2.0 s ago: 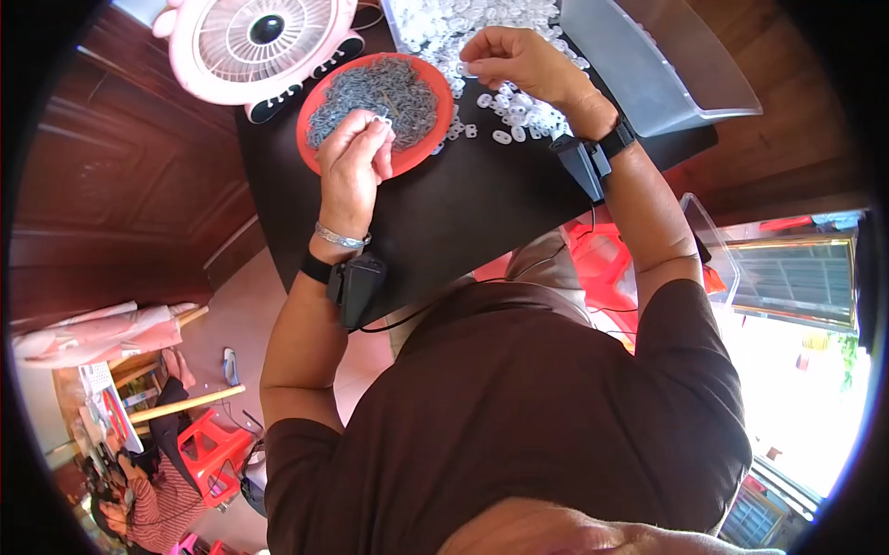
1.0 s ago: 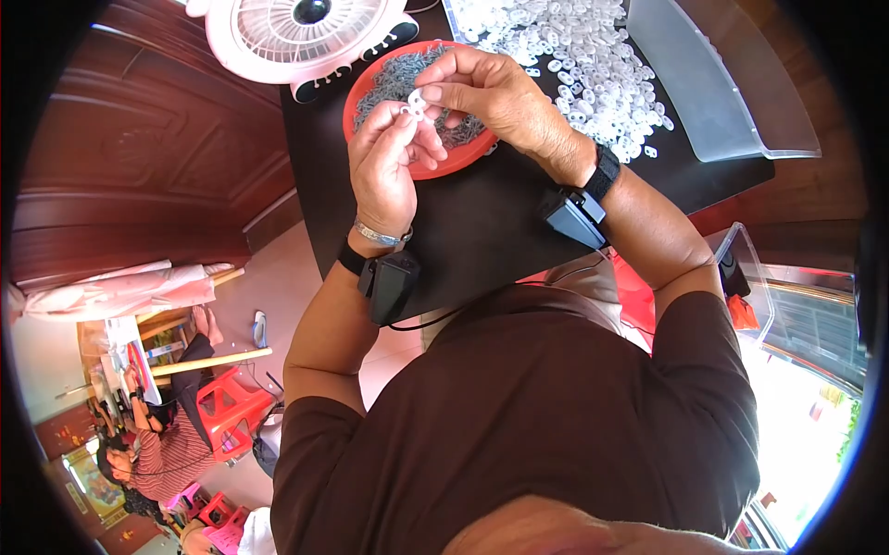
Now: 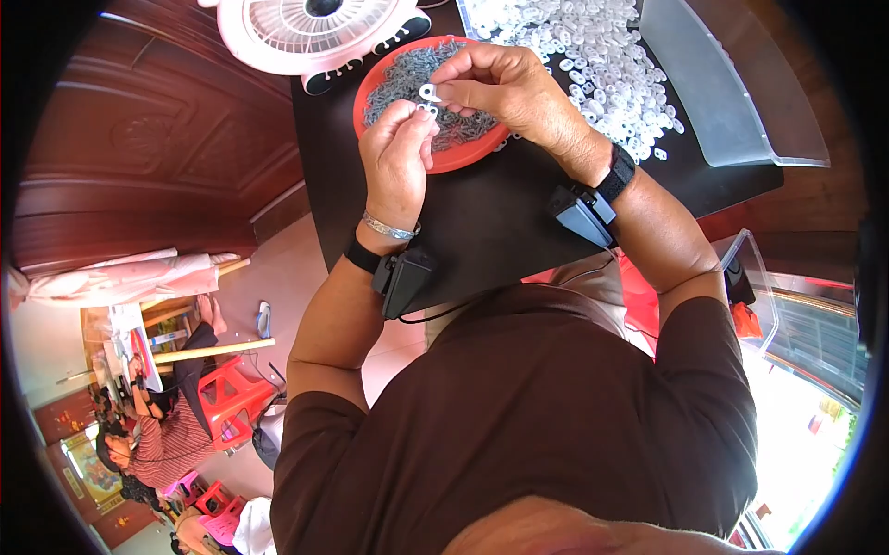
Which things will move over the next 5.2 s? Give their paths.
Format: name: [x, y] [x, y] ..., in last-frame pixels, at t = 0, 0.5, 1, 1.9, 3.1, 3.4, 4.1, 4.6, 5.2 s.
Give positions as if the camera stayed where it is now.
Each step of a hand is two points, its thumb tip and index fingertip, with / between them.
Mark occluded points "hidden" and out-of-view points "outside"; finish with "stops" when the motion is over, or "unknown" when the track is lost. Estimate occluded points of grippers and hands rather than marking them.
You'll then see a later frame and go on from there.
white oval two-hole cord-lock shell: [431, 93] [427, 98] [430, 107] [432, 114] hidden hidden hidden hidden hidden
small white plastic cord-lock insert: hidden hidden hidden hidden hidden hidden hidden [535, 77] [456, 121]
left hand: [422, 107]/[433, 125] [418, 105]/[434, 122] [419, 106]/[440, 116] [412, 109]/[429, 128] [424, 105]/[448, 121] [429, 108]/[450, 125] [439, 109]/[455, 128] stops
right hand: [444, 94]/[438, 87] [437, 117]/[431, 93] [438, 129]/[433, 103] [433, 138]/[423, 107] [685, 19]/[683, 7] [571, 79]/[570, 75] [583, 74]/[584, 71] [540, 74]/[540, 74] [460, 125]/[462, 123]

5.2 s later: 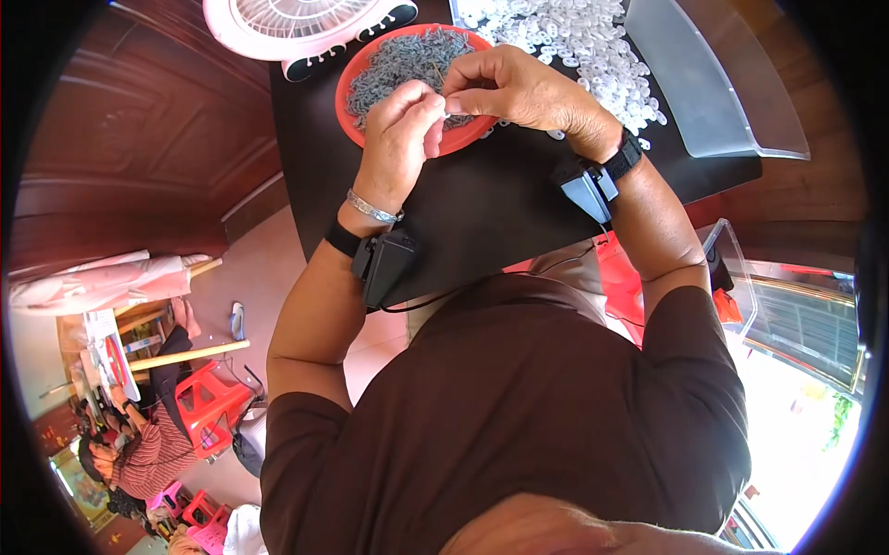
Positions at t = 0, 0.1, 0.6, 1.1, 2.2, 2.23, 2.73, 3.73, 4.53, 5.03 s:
small white plastic cord-lock insert: [444, 107] [442, 102] [432, 89] [431, 97] [438, 96] [444, 98] [430, 94] [409, 86] [422, 91] [442, 98]
left hand: [431, 94]/[443, 115] [427, 93]/[439, 112] [426, 93]/[435, 107] [423, 91]/[435, 116] [437, 98]/[436, 102] [440, 101]/[438, 103] [422, 95]/[436, 107] [402, 88]/[418, 103] [416, 93]/[430, 108] [440, 105]/[439, 108]
right hand: [449, 110]/[450, 109] [449, 107]/[449, 104] [446, 92]/[442, 86] [447, 90]/[448, 81] [449, 75]/[455, 92] [448, 77]/[454, 94] [434, 88]/[440, 106] [441, 92]/[441, 91] [441, 101]/[438, 98] [442, 93]/[445, 101]

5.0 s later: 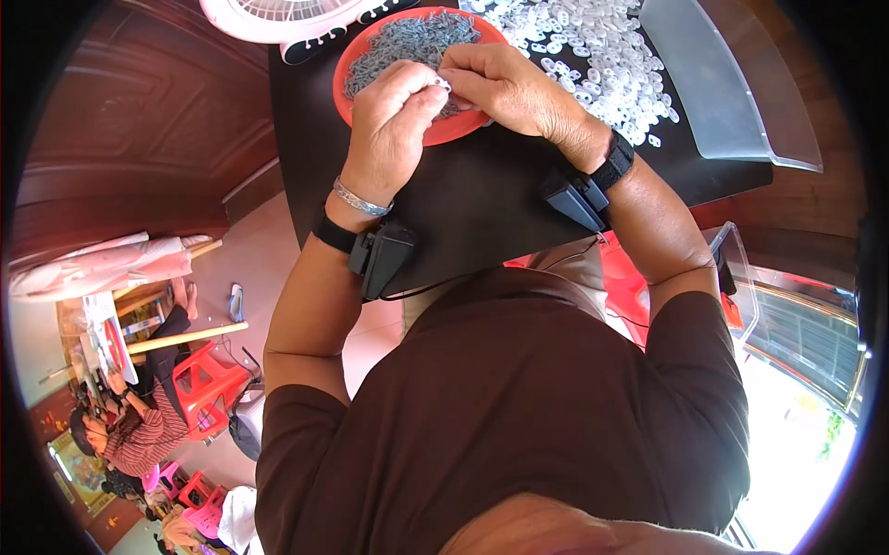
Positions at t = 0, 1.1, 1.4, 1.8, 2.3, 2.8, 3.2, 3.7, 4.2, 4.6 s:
small white plastic cord-lock insert: [443, 83] [416, 73] [431, 84] [434, 86] [438, 91] [436, 89] [442, 92] [430, 85] [430, 84] [428, 78]
left hand: [440, 90]/[440, 94] [417, 75]/[423, 93] [429, 89]/[430, 104] [432, 91]/[434, 106] [435, 100]/[434, 110] [435, 96]/[433, 114] [436, 97]/[434, 116] [427, 84]/[433, 108] [427, 86]/[433, 108] [424, 79]/[435, 97]
right hand: [444, 78]/[447, 86] [452, 61]/[455, 67] [449, 73]/[440, 72] [452, 76]/[446, 74] [453, 84]/[457, 83] [450, 78]/[451, 76] [453, 84]/[455, 85] [502, 20]/[504, 19] [535, 33]/[531, 24] [514, 26]/[515, 18]

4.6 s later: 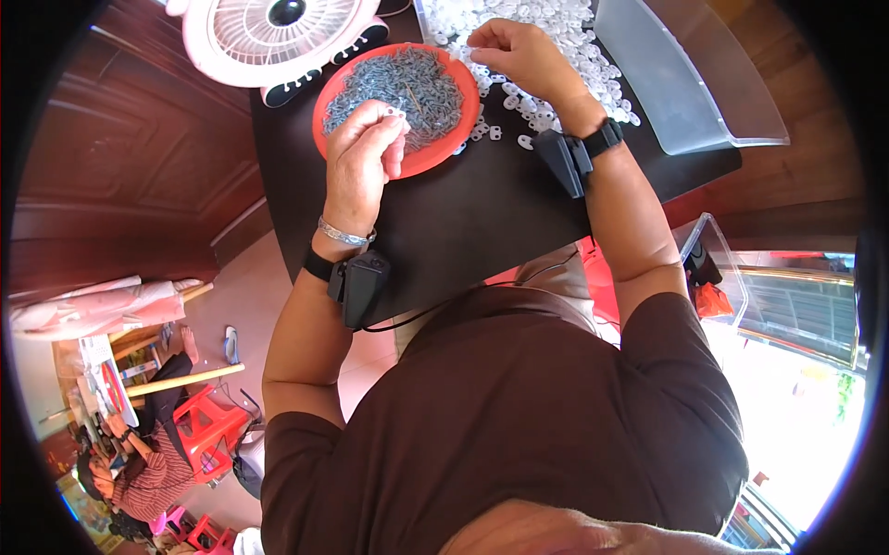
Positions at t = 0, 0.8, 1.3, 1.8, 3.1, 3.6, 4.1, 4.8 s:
white oval two-hole cord-lock shell: [467, 54] [415, 92] [403, 121] [400, 111] [404, 108] [397, 109] [402, 118] [405, 123]
left hand: [394, 116]/[406, 132] [383, 112]/[401, 124] [375, 113]/[395, 122] [375, 114]/[396, 124] [403, 125]/[412, 144] [393, 122]/[409, 132] [388, 114]/[411, 123] [383, 116]/[407, 118]
right hand: [475, 54]/[476, 46] [430, 96]/[414, 83] [413, 129]/[400, 118] [413, 110]/[392, 102] [418, 106]/[401, 99] [409, 131]/[393, 108] [406, 143]/[393, 112] [405, 145]/[396, 116]

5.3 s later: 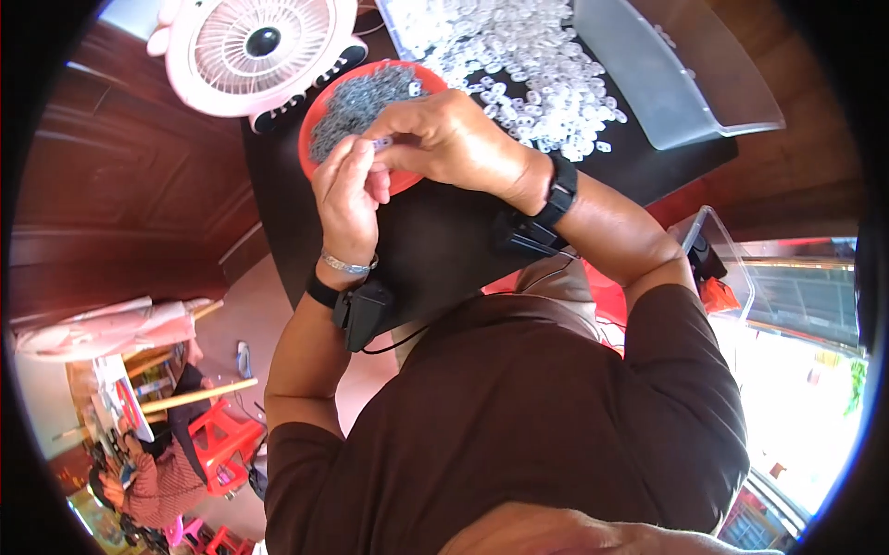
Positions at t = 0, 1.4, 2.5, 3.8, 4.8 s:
small white plastic cord-lock insert: [415, 89] hidden [370, 134] [378, 140] [378, 138]
left hand: [362, 140]/[383, 157] [355, 128]/[376, 133] [370, 136]/[380, 147] [377, 146]/[384, 155] [379, 143]/[386, 155]
right hand: [384, 154]/[377, 135] [405, 94]/[406, 88] [404, 125]/[403, 117] [398, 134]/[400, 128] [388, 126]/[388, 124]

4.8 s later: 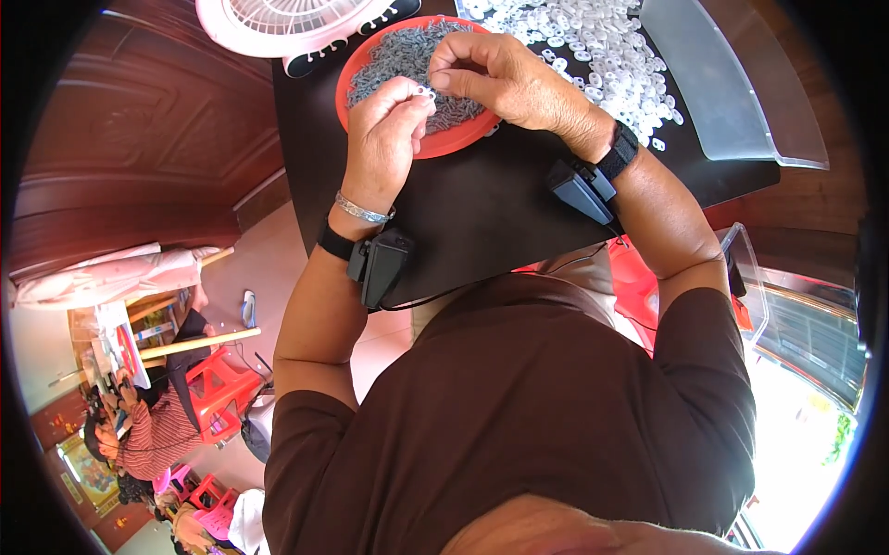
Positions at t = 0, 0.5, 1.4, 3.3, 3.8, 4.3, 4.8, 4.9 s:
white oval two-hole cord-lock shell: hidden hidden hidden [434, 77] [429, 75] [423, 86] stops
left hand: [425, 98]/[432, 112] [429, 104]/[430, 121] [413, 90]/[426, 106] [410, 90]/[433, 100] [419, 97]/[431, 109] [418, 97]/[434, 109] [404, 87]/[428, 96] [406, 86]/[429, 97]
right hand: [438, 82]/[438, 80] [436, 87]/[444, 86] [561, 54]/[562, 45] [444, 70]/[437, 67] [442, 69]/[433, 66] [436, 89]/[428, 81] [429, 111]/[424, 82] [429, 113]/[422, 84]

